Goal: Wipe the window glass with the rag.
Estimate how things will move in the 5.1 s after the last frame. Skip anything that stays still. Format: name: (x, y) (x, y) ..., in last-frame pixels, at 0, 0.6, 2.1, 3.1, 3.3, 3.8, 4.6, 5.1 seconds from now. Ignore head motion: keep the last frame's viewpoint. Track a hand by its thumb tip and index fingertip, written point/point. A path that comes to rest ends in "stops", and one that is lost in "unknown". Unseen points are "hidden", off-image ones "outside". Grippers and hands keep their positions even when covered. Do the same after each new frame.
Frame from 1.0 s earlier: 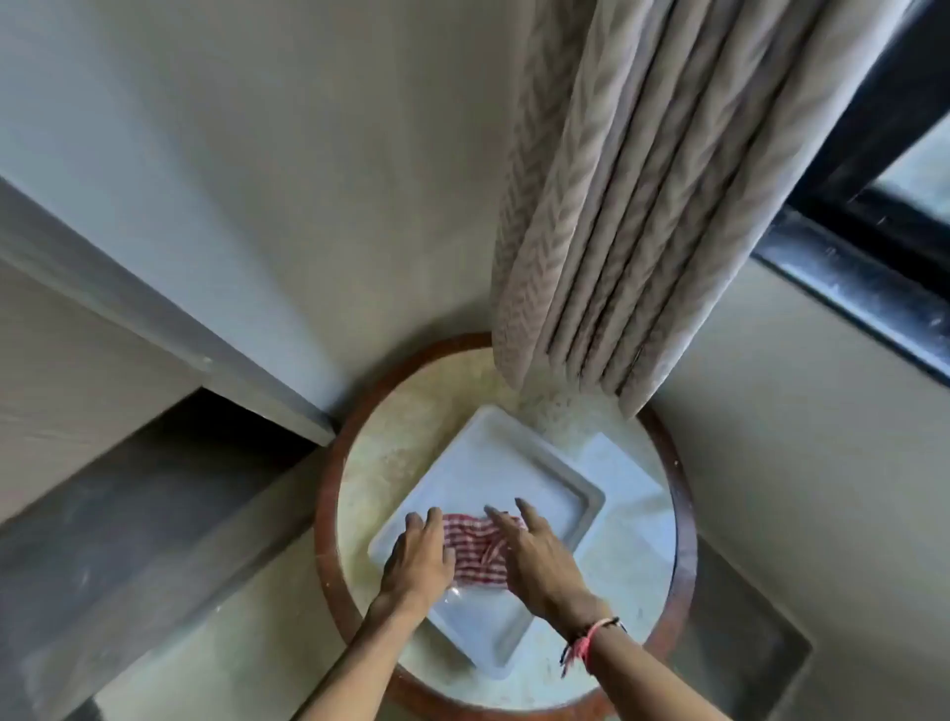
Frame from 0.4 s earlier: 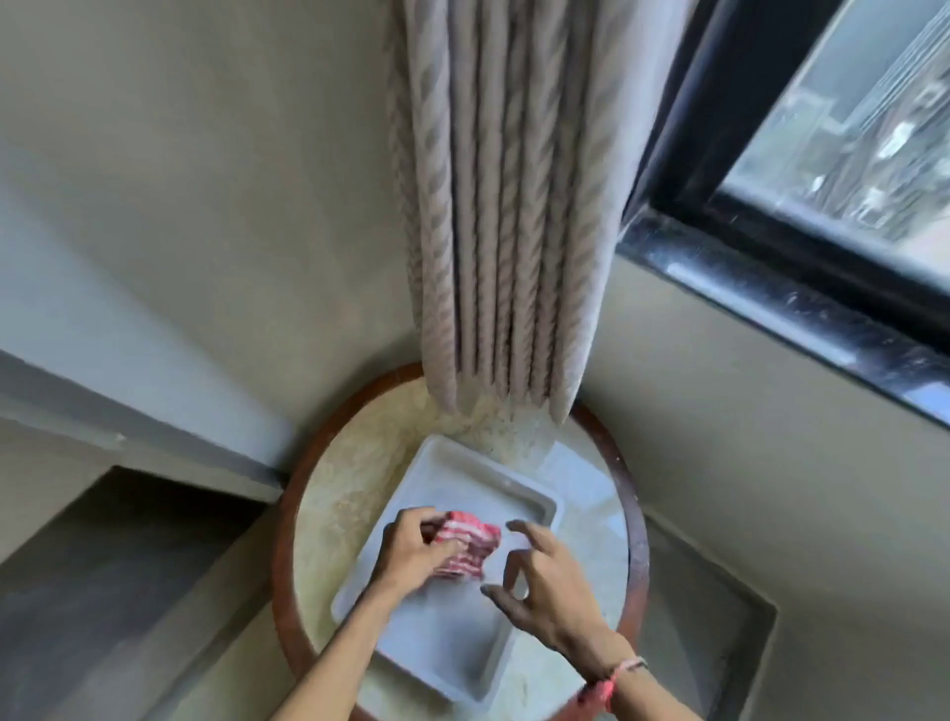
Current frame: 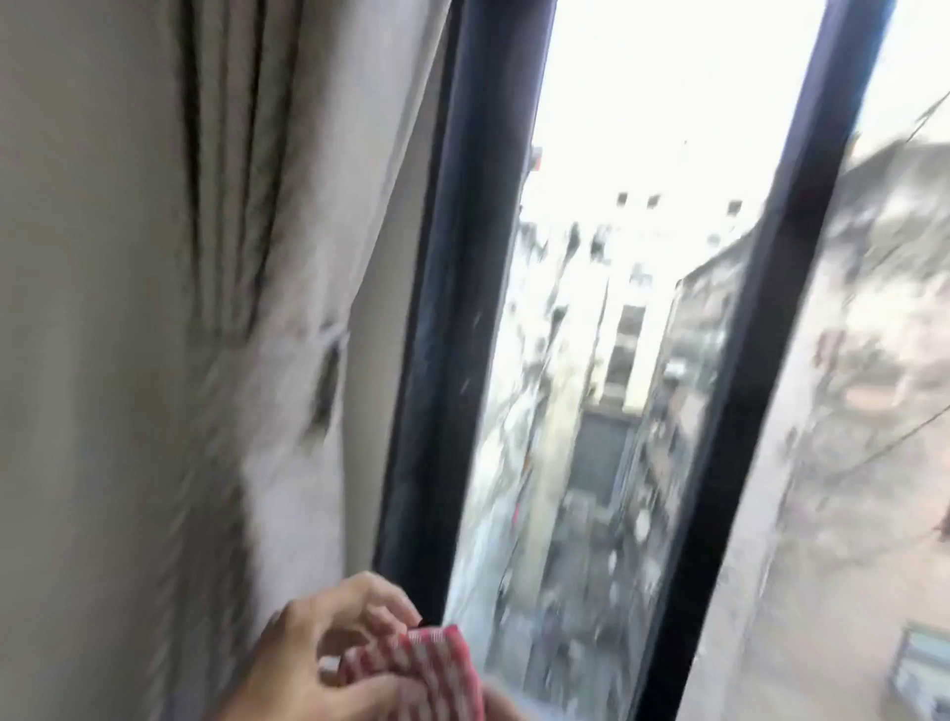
red and white checkered rag: outside (902, 13) (622, 246) outside outside outside outside outside

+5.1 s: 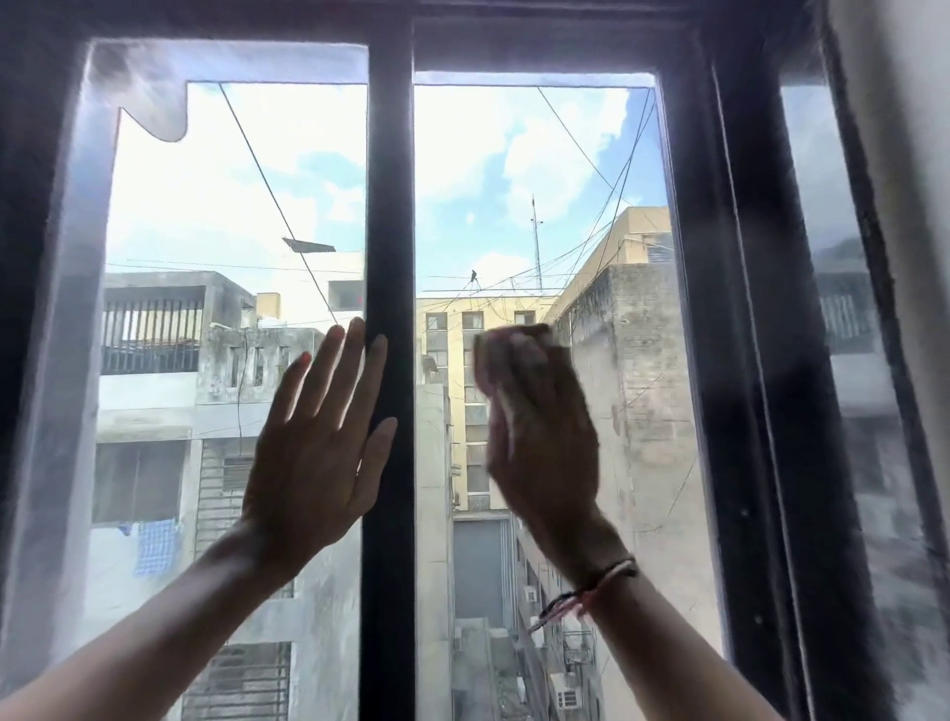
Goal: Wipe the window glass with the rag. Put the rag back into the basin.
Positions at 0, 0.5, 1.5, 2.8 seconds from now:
red and white checkered rag: (509, 361) (535, 375) (485, 420) hidden
right hand: (512, 392)/(505, 347) (541, 400)/(538, 351) (492, 455)/(469, 402) unknown

